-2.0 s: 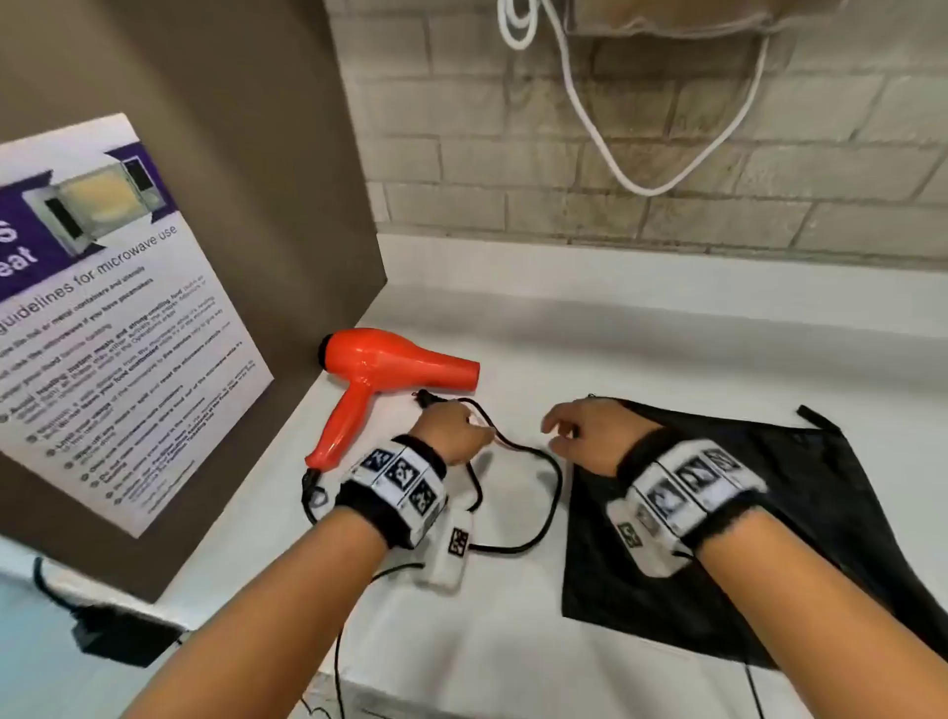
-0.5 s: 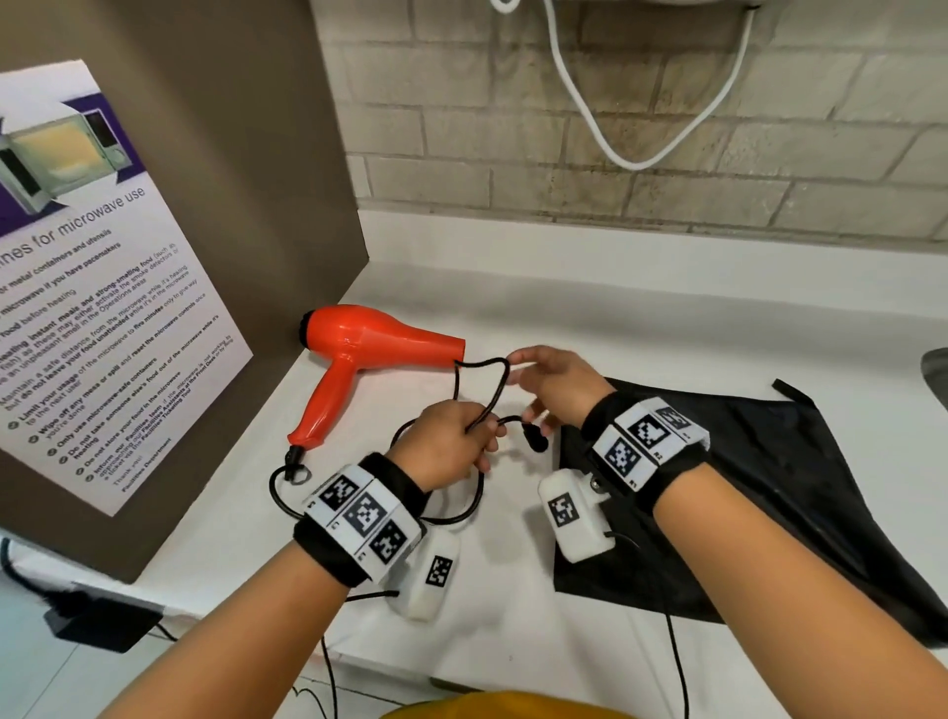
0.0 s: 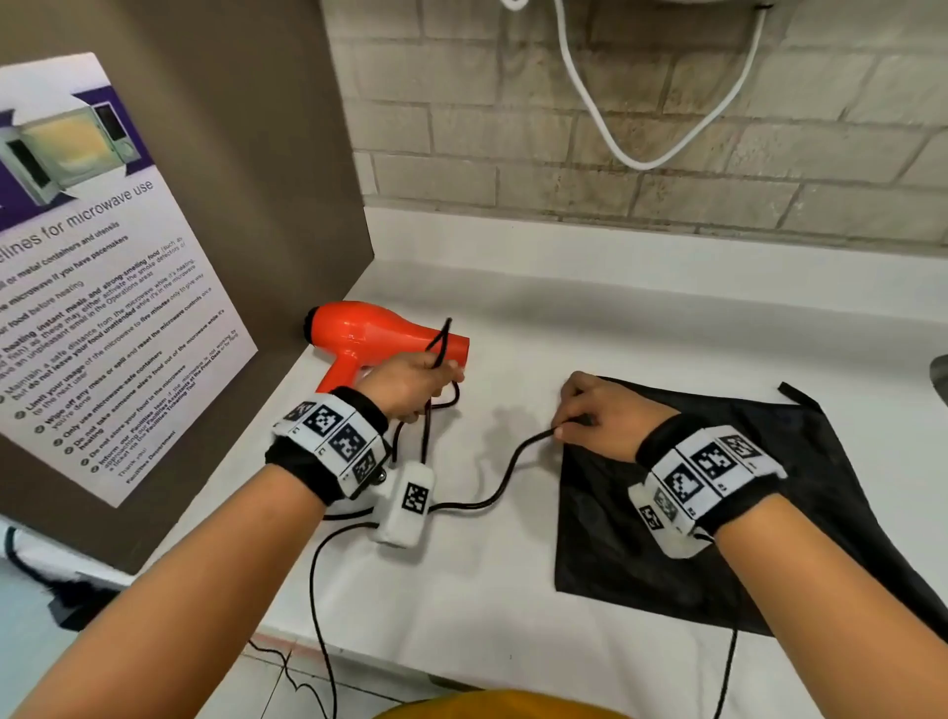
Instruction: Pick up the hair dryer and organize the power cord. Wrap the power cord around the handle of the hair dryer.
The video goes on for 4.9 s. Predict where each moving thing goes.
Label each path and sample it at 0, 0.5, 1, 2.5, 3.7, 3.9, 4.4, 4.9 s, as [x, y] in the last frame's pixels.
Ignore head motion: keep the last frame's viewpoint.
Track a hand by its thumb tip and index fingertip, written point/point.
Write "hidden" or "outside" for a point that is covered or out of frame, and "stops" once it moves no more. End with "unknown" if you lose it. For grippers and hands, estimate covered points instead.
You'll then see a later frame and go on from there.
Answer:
red hair dryer: [364, 335] [364, 335] [364, 335] [368, 339] [392, 320] [383, 374] stops
black power cord: [481, 474] [491, 408] [461, 377] [538, 362] [455, 367] [450, 350] [428, 245] [463, 179]
left hand: [456, 359]/[463, 378] [496, 398]/[513, 413] [434, 340]/[455, 353] [338, 423]/[375, 387] [415, 332]/[414, 301] [412, 318]/[414, 292] [394, 319]/[400, 253] [404, 306]/[407, 261]
right hand: [554, 431]/[547, 436] [508, 367]/[505, 379] [503, 398]/[507, 378] [393, 419]/[403, 407] [461, 379]/[462, 365] [434, 379]/[441, 325] [440, 236]/[438, 252] [498, 163]/[489, 168]

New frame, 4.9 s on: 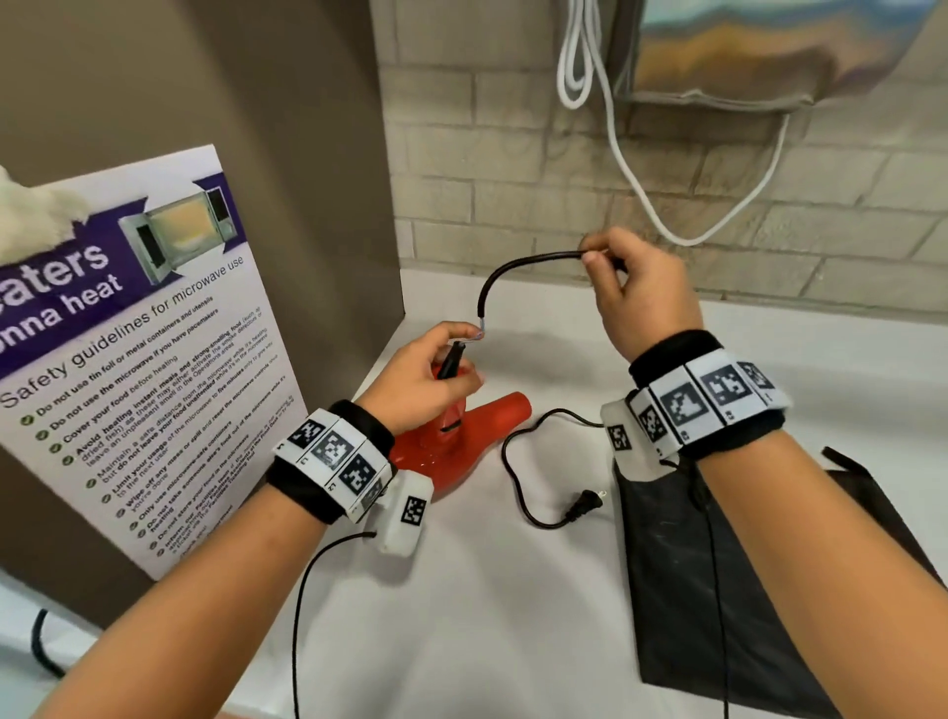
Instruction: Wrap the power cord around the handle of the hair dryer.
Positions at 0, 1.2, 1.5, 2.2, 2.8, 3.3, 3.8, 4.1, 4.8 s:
red hair dryer: [452, 442] [493, 428] [489, 424] [455, 427] [486, 411] [475, 419] [485, 418] stops
black power cord: [541, 258] [525, 256] [507, 258] [502, 361] [527, 304] [536, 308] [532, 321] [538, 320] [522, 308]
left hand: [479, 377]/[486, 334] [495, 262]/[527, 282] [447, 226]/[490, 219] [494, 246]/[530, 244] [520, 247]/[553, 297] [514, 268]/[566, 280] [517, 247]/[550, 290] [519, 269]/[562, 293] [500, 257]/[524, 268]
right hand: [588, 249]/[575, 252] [546, 245]/[538, 252] [541, 327]/[530, 324] [566, 399]/[527, 365] [552, 261]/[528, 269] [555, 254]/[538, 244] [545, 260]/[537, 292] [553, 250]/[556, 284] [559, 289]/[539, 298]

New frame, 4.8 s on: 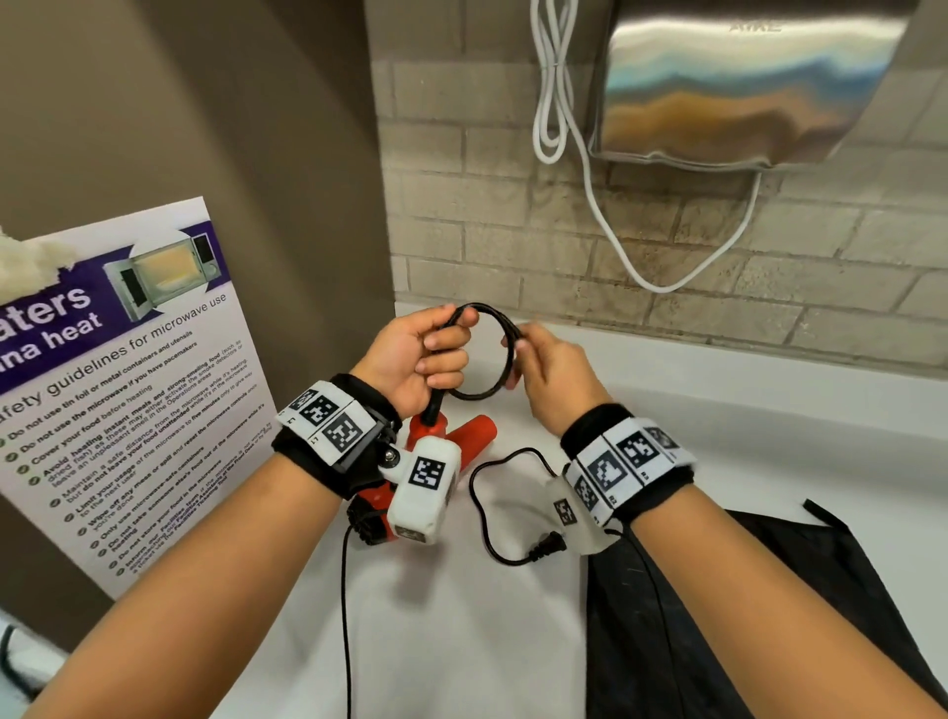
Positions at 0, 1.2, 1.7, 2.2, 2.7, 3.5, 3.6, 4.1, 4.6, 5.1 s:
red hair dryer: [432, 452] [437, 461] [433, 453] [432, 452] [444, 462] [446, 454] [447, 455] [449, 462] [449, 461] [446, 479]
black power cord: [481, 351] [489, 361] [473, 350] [473, 355] [483, 357] [484, 359] [484, 359] [515, 365] [513, 367] [527, 361]
left hand: [458, 305]/[474, 317] [476, 306]/[518, 365] [452, 305]/[486, 343] [458, 319]/[486, 333] [465, 335]/[490, 330] [454, 316]/[484, 347] [455, 316]/[478, 347] [469, 319]/[489, 349] [474, 321]/[494, 350] [484, 318]/[500, 346]
right hand: [517, 335]/[501, 342] [508, 296]/[500, 284] [493, 326]/[479, 329] [491, 340]/[474, 295] [500, 325]/[509, 324] [507, 333]/[502, 342] [504, 336]/[499, 340] [523, 496]/[522, 500] [538, 535]/[537, 536] [518, 400]/[526, 385]

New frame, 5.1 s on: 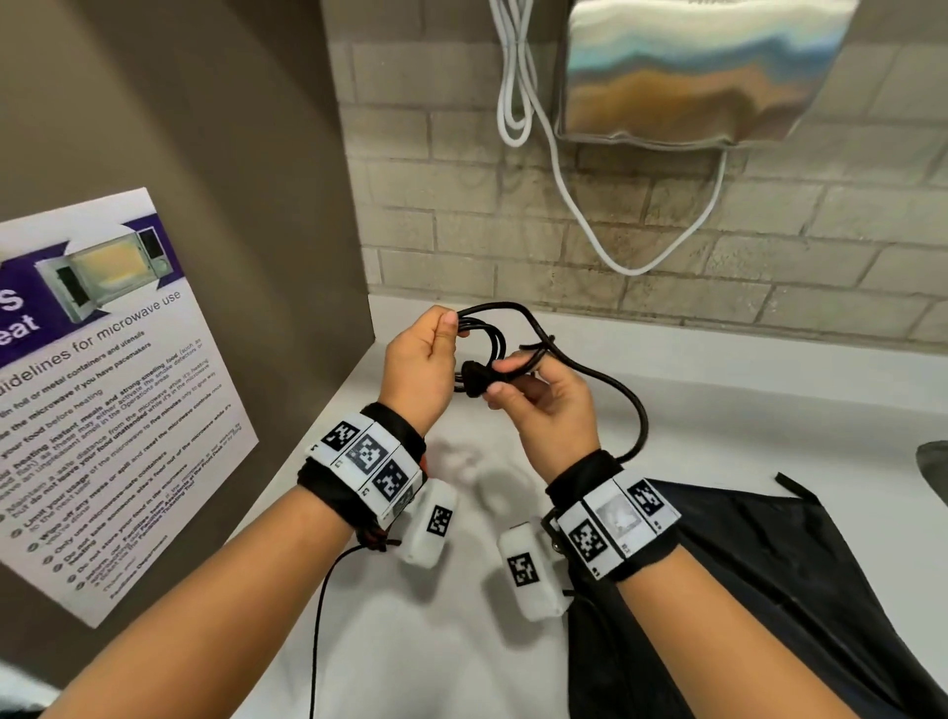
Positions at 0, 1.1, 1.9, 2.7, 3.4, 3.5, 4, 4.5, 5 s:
red hair dryer: [419, 471] [404, 463] [387, 490] [373, 456] [374, 455] [376, 455] [386, 455] [389, 458] [399, 471]
black power cord: [496, 348] [476, 347] [455, 341] [396, 336] [430, 345] [425, 346] [436, 344] [440, 350] [455, 373]
left hand: [451, 307]/[469, 335] [441, 314]/[469, 334] [414, 290]/[438, 315] [354, 278]/[390, 299] [377, 287]/[402, 314] [379, 289]/[405, 315] [403, 289]/[420, 316] [412, 293]/[429, 321] [449, 297]/[448, 336]
right hand: [489, 389]/[495, 372] [486, 353]/[474, 339] [476, 386]/[479, 351] [516, 442]/[510, 413] [548, 381]/[542, 386] [563, 402]/[558, 404] [457, 382]/[435, 366] [469, 368]/[440, 348] [453, 356]/[444, 364]

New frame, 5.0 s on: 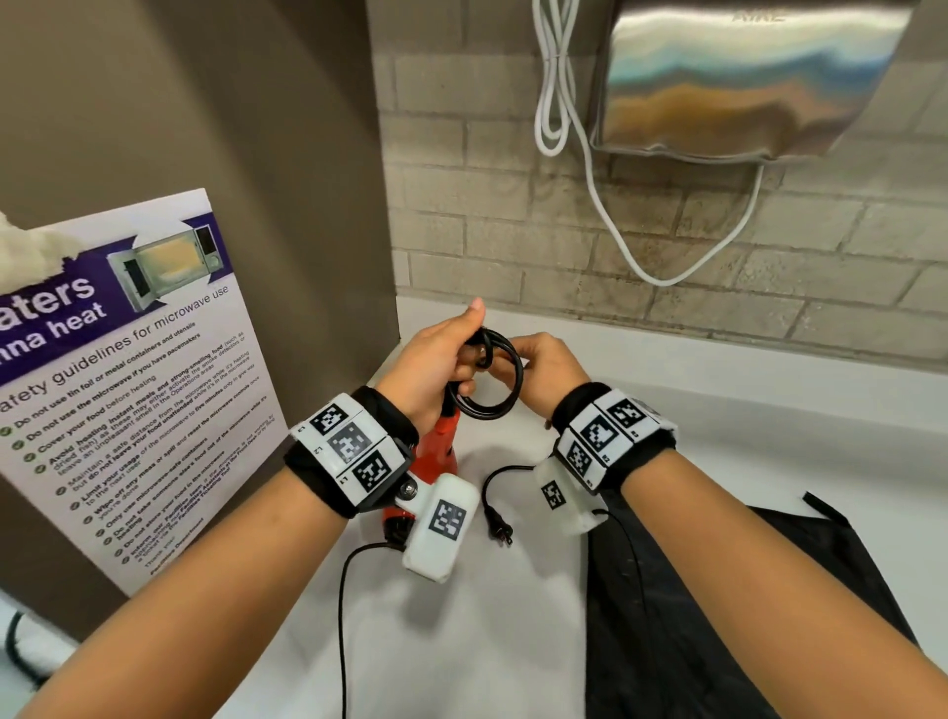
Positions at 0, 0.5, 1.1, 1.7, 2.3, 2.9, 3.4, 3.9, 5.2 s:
red hair dryer: [430, 467] [423, 452] [439, 453] [444, 450] [438, 442] [431, 450] [423, 451] [427, 455] [434, 457]
black power cord: [486, 375] [474, 360] [484, 372] [491, 363] [478, 351] [476, 352] [476, 360] [486, 369] [489, 372]
left hand: [484, 300]/[483, 338] [477, 328]/[473, 333] [479, 324]/[506, 327] [484, 318]/[506, 333] [469, 305]/[488, 310] [477, 333]/[488, 302] [472, 312]/[484, 315] [478, 335]/[491, 321] [482, 332]/[496, 325]
right hand: [483, 358]/[474, 365] [505, 355]/[488, 355] [521, 286]/[511, 285] [531, 279]/[517, 277] [495, 346]/[487, 351] [493, 336]/[495, 347] [487, 359]/[480, 361] [539, 366]/[536, 361] [542, 403]/[533, 398]

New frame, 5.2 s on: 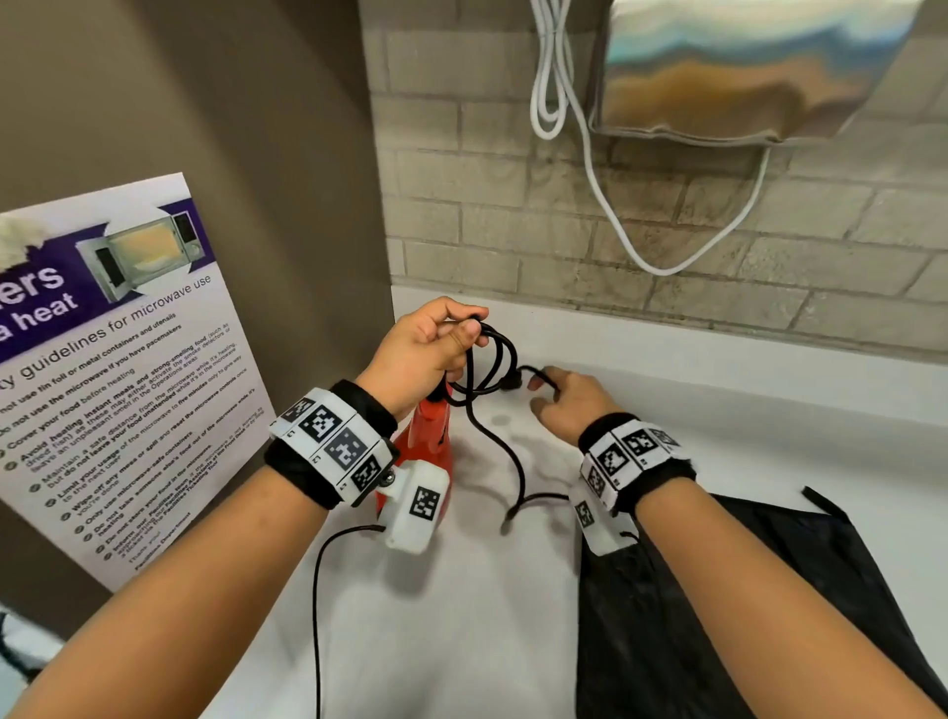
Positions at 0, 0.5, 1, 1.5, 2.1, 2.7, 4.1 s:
black power cord: [481, 365] [483, 356] [478, 347] [469, 348] [502, 372] [489, 381] [477, 376]
left hand: [472, 323]/[487, 316] [463, 313]/[477, 312] [455, 304]/[470, 301] [446, 295]/[462, 300] [503, 337]/[517, 334] [478, 328]/[499, 339] [460, 315]/[486, 327]
right hand: [537, 396]/[527, 391] [564, 349]/[561, 363] [561, 353]/[564, 359] [526, 385]/[525, 396] [512, 353]/[551, 330] [524, 391]/[505, 375] [528, 355]/[514, 348]

